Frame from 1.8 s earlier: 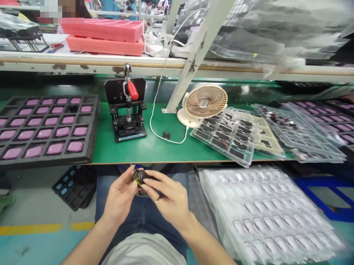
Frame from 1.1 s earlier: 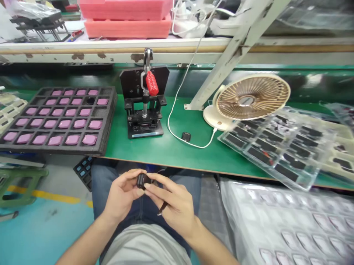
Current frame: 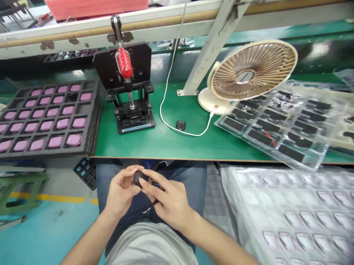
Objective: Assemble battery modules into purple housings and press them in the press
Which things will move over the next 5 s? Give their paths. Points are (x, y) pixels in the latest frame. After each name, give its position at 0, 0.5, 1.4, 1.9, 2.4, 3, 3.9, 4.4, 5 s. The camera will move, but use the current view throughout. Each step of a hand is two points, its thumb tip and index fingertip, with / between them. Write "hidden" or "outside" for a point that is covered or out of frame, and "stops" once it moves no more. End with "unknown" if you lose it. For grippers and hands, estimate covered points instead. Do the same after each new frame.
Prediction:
black tweezers: (150, 206) (150, 198) (170, 161) (127, 83) (139, 107) (128, 134) outside outside (127, 43)
black watch housing: (139, 178) (140, 185) (139, 149) hidden hidden (110, 121) hidden hidden hidden
purple watch housing: hidden hidden hidden hidden (129, 114) (122, 124) hidden hidden (83, 110)
red-handled toggle press lever: (125, 63) (125, 63) (125, 63) (122, 68) outside outside outside outside outside
left hand: (141, 189)/(134, 174) (136, 183)/(134, 176) (134, 150)/(140, 144) (131, 130)/(136, 127) (126, 127)/(129, 123) (112, 120)/(112, 116) (129, 122)/(138, 115) (131, 124)/(139, 112) (65, 104)/(71, 100)
right hand: (151, 188)/(140, 181) (143, 192)/(144, 190) (155, 156)/(158, 173) (119, 85)/(108, 61) (125, 98)/(126, 97) (130, 125)/(119, 119) outside/(129, 2) outside (99, 3)/outside

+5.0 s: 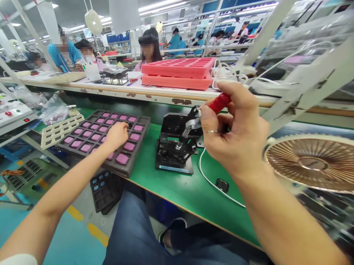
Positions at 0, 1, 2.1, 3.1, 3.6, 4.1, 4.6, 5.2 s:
black tweezers: (217, 132) (170, 198) (243, 254) outside (239, 199) (227, 181) (211, 217) (213, 225)
black housing with yellow battery: hidden (156, 171) (173, 212) (179, 218) (177, 212) (174, 215) (182, 223) (179, 228)
black square back cover: (222, 185) (222, 185) (222, 185) (222, 185) (213, 192) (202, 201) (189, 210) (187, 221)
red-handled toggle press lever: (220, 102) (193, 127) stops
thin white square liner ring: hidden hidden (171, 207) (195, 191) (207, 184) (202, 183) stops
left hand: (126, 129)/(129, 127) (157, 174)/(150, 160) (183, 212)/(180, 204) (186, 222)/(190, 214) (177, 205)/(181, 201) (172, 210)/(174, 198) (182, 224)/(186, 210) (180, 231)/(184, 215)
right hand: (205, 110)/(214, 84) (163, 185)/(163, 171) (210, 228)/(210, 219) (189, 239)/(186, 232) (219, 184)/(215, 182) (218, 183)/(231, 190) (189, 210)/(188, 212) (193, 228)/(187, 220)

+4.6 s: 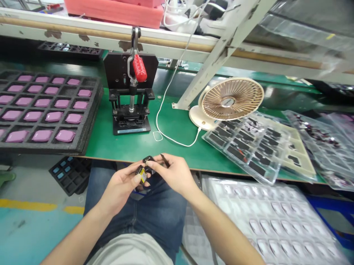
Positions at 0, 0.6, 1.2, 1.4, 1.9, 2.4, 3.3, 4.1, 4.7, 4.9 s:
black tweezers: (165, 160) (166, 166) (163, 209) (162, 209) (160, 211) (147, 214) (149, 209) (151, 208) (157, 179) (156, 185)
black housing with yellow battery: (142, 174) (139, 180) (135, 184) (135, 183) (136, 183) (133, 182) (137, 190) (142, 196) (143, 184) (142, 189)
black square back cover: (148, 162) (146, 171) (136, 181) (136, 180) (136, 180) (133, 180) (138, 189) (142, 194) (144, 184) (143, 189)
left hand: (142, 176)/(146, 163) (139, 182)/(143, 167) (137, 193)/(134, 170) (137, 194)/(133, 171) (138, 193)/(134, 171) (136, 192)/(132, 171) (137, 188)/(140, 185) (138, 194)/(147, 190) (144, 192)/(142, 173) (136, 186)/(143, 183)
right hand: (148, 162)/(148, 163) (151, 175)/(147, 170) (143, 192)/(140, 188) (143, 191)/(139, 188) (143, 191)/(138, 187) (148, 193)/(135, 186) (143, 195)/(142, 197) (147, 195)/(140, 191) (146, 176)/(149, 192) (144, 179)/(149, 197)

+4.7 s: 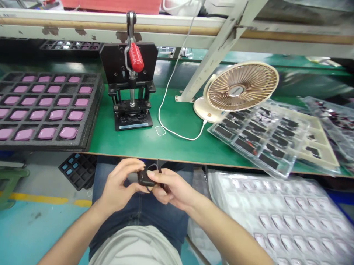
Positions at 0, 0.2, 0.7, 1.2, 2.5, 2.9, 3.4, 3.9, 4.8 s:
black tweezers: (160, 173) (159, 179) (157, 185) (158, 180) (154, 182) (154, 180) (159, 187) (164, 195) (154, 208)
black housing with yellow battery: (146, 178) (145, 183) (143, 186) (144, 185) (145, 190) (145, 195) (145, 184) (145, 192) (142, 184)
black square back cover: (146, 177) (145, 182) (143, 185) (144, 185) (145, 189) (145, 194) (145, 183) (145, 191) (142, 183)
left hand: (147, 186)/(145, 167) (139, 180)/(145, 177) (136, 181)/(142, 179) (134, 178)/(143, 177) (143, 192)/(144, 182) (141, 191)/(146, 187) (149, 197)/(149, 164) (137, 194)/(150, 180) (139, 184)/(146, 178)
right hand: (149, 170)/(152, 186) (147, 173)/(152, 191) (144, 177)/(152, 196) (147, 177)/(147, 194) (146, 180)/(142, 196) (147, 186)/(144, 196) (149, 186)/(143, 179) (150, 197)/(143, 188) (147, 190)/(144, 185)

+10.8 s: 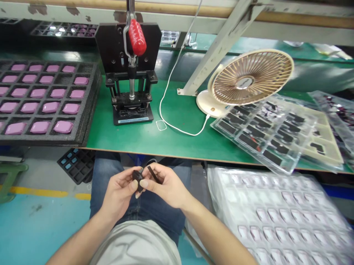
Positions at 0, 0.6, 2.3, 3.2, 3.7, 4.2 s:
black tweezers: (154, 175) (154, 173) (141, 112) (159, 135) (150, 130) hidden
black watch housing: hidden hidden hidden (128, 142) (106, 130) hidden
black housing with yellow battery: (138, 180) (138, 172) (105, 119) hidden hidden hidden
black square back cover: (138, 179) (138, 171) (105, 119) hidden hidden hidden
left hand: (139, 181)/(139, 168) (141, 173)/(141, 160) (107, 117)/(112, 114) (129, 113)/(134, 109) (137, 115)/(140, 106) (132, 109)/(138, 97)
right hand: (140, 184)/(144, 179) (141, 170)/(144, 177) (140, 109)/(139, 106) (137, 143)/(138, 127) (122, 132)/(125, 124) (59, 82)/(62, 79)

